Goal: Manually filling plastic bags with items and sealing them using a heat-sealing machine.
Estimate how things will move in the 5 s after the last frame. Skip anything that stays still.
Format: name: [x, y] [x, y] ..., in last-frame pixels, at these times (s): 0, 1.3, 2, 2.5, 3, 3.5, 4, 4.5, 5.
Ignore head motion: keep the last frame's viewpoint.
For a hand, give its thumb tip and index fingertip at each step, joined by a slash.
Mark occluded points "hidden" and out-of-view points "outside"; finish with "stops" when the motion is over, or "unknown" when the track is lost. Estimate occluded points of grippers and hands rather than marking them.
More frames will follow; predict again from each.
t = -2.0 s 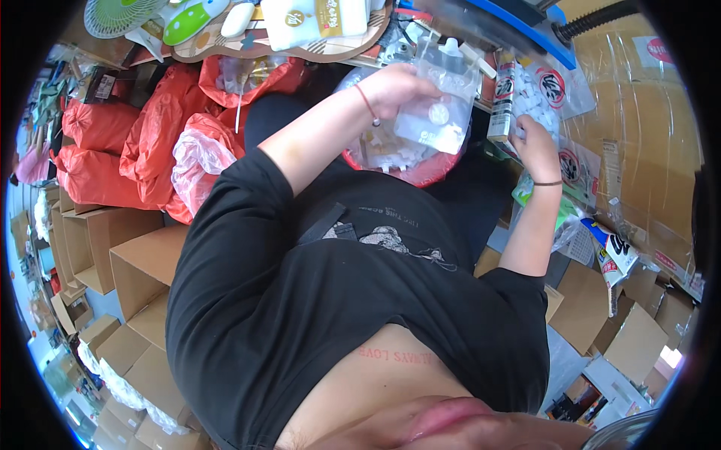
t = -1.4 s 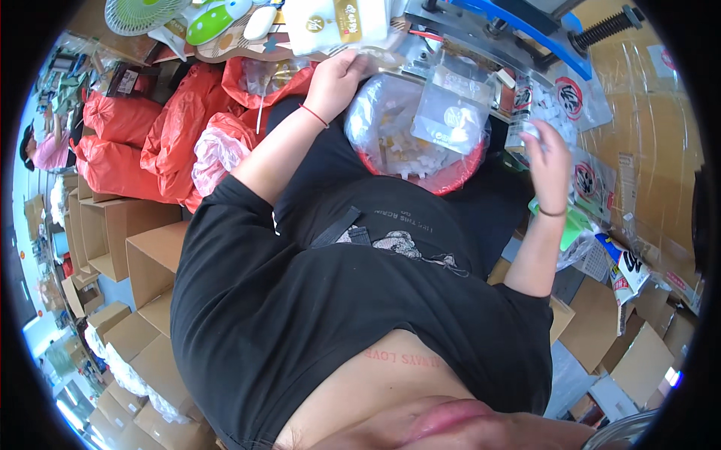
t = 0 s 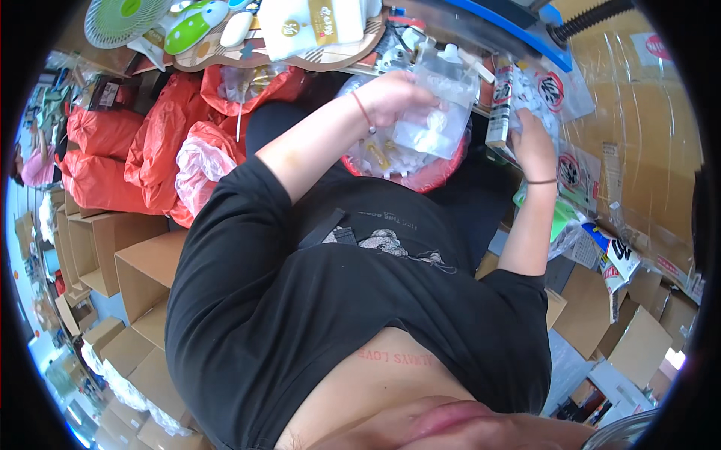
clear pouch with gold label: [310, 22] [461, 157] [437, 101] [434, 102] hidden hidden hidden hidden hidden
clear pouch with gold label: hidden [312, 26] [312, 26] [325, 43] [445, 130] [437, 111] [435, 106] hidden hidden
clear pouch with gold label: hidden hidden hidden hidden [313, 28] [313, 28] [343, 58] [448, 119] [442, 108]
white plastic spout: hidden [506, 108] [448, 50] hidden hidden hidden hidden hidden hidden
white plastic spout: hidden hidden hidden [522, 123] [469, 91] [452, 57] hidden hidden hidden
white plastic spout: hidden hidden hidden hidden hidden hidden [533, 133] [467, 78] [455, 55]
left hand: [442, 104]/[445, 101] [449, 155]/[445, 159] [440, 95]/[442, 94] [361, 65]/[349, 43] [439, 130]/[435, 135] [443, 92]/[444, 95] [358, 69]/[351, 47] [431, 132]/[426, 132] [446, 107]/[451, 106]
right hand: [514, 130]/[519, 115] [507, 103]/[505, 106] [512, 128]/[514, 116] [525, 122]/[523, 117] [477, 91]/[468, 86] [513, 135]/[521, 125] [525, 134]/[534, 128] [478, 83]/[476, 83] [515, 136]/[520, 135]

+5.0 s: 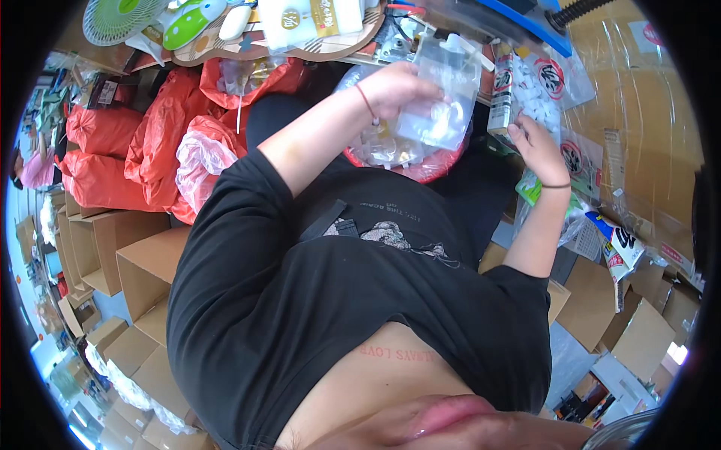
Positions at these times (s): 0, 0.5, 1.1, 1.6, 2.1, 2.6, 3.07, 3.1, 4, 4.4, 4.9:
clear pouch with gold label: [310, 17] [345, 49] [453, 132] [440, 98] [432, 89] hidden hidden hidden hidden hidden hidden
clear pouch with gold label: hidden hidden [309, 16] [309, 16] [330, 33] [439, 101] [450, 125] [449, 127] [431, 93] hidden hidden
clear pouch with gold label: hidden hidden hidden hidden hidden [322, 30] [322, 30] [322, 30] [326, 30] [425, 88] [453, 149]
white plastic spout: hidden [536, 132] [488, 89] [451, 43] hidden hidden hidden hidden hidden hidden hidden
white plastic spout: hidden hidden hidden hidden hidden [530, 105] [471, 87] [470, 87] hidden hidden hidden
white plastic spout: hidden hidden hidden hidden hidden hidden hidden hidden [513, 118] [472, 86] [484, 98]
left hand: [445, 95]/[450, 94] [357, 62]/[351, 39] [445, 124]/[447, 128] [441, 94]/[449, 87] [358, 55]/[347, 32] [411, 97]/[405, 96] [439, 129]/[433, 131] [441, 129]/[436, 133] [384, 50]/[375, 39] [399, 88]/[393, 84] [455, 140]/[459, 143]
right hand: [516, 123]/[521, 122] [532, 133]/[531, 126] [486, 85]/[482, 83] [520, 107]/[526, 93] [520, 112]/[525, 102] [529, 103]/[536, 95] [483, 88]/[478, 85] [481, 87]/[477, 85] [512, 115]/[511, 103] [477, 87]/[473, 78] [502, 93]/[496, 88]

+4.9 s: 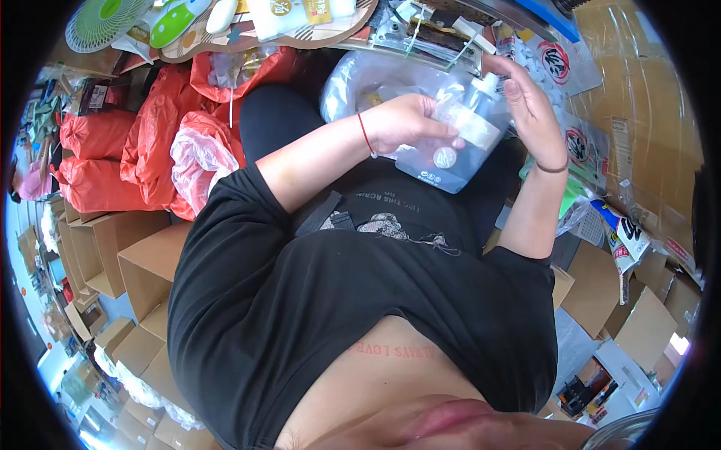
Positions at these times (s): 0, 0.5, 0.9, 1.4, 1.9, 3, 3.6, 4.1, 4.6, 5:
clear pouch with gold label: [455, 137] [430, 77] hidden hidden hidden hidden hidden hidden hidden hidden
clear pouch with gold label: [300, 10] [297, 10] [400, 41] [450, 128] [458, 136] [431, 79] hidden hidden hidden hidden
clear pouch with gold label: hidden hidden [297, 5] [297, 5] [297, 5] [317, 33] [448, 101] [455, 133] [430, 78] [431, 76]
clear pouch with gold label: hidden hidden hidden hidden hidden [297, 1] [297, 1] [297, 1] [297, 1] [359, 35]
white plastic spout: hidden [521, 124] [474, 100] [485, 89] [491, 83] hidden hidden hidden hidden hidden
white plastic spout: hidden hidden hidden hidden hidden hidden [493, 73] [481, 84] hidden hidden
left hand: [456, 128]/[460, 131] [371, 14]/outside [368, 58]/[364, 51] [451, 116]/[447, 125] [461, 126]/[464, 130] [325, 54]/[338, 37] [430, 108]/[425, 106] [450, 129]/[452, 131] [403, 41]/[392, 27] [355, 57]/[347, 37]
right hand: [505, 79]/[498, 73] [521, 129]/[519, 122] [487, 101]/[488, 91] [498, 73]/[490, 69] [510, 80]/[501, 74] [535, 107]/[531, 96] [500, 68]/[498, 72] [496, 83]/[496, 85] [527, 94]/[529, 82] [518, 93]/[512, 83]

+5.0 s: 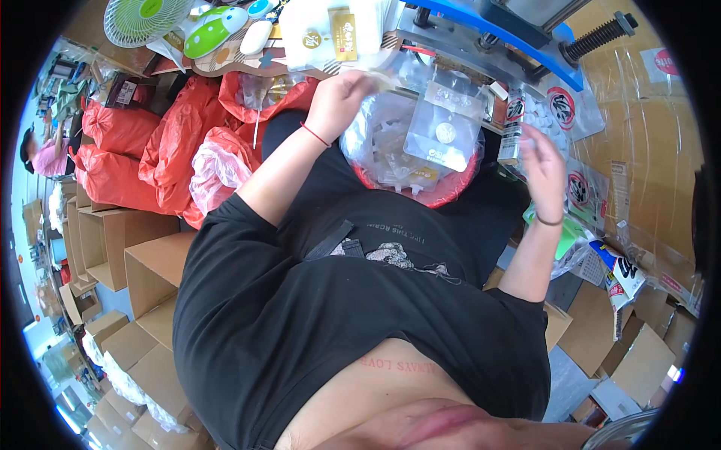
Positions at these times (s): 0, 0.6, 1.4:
clear pouch with gold label: [383, 74] [447, 133] [450, 133]
white plastic spout: hidden [539, 133] [462, 78]
left hand: [378, 95]/[372, 75] [435, 140]/[429, 139] [452, 129]/[456, 125]
right hand: [526, 139]/[521, 128] [535, 134]/[542, 125] [525, 156]/[532, 145]

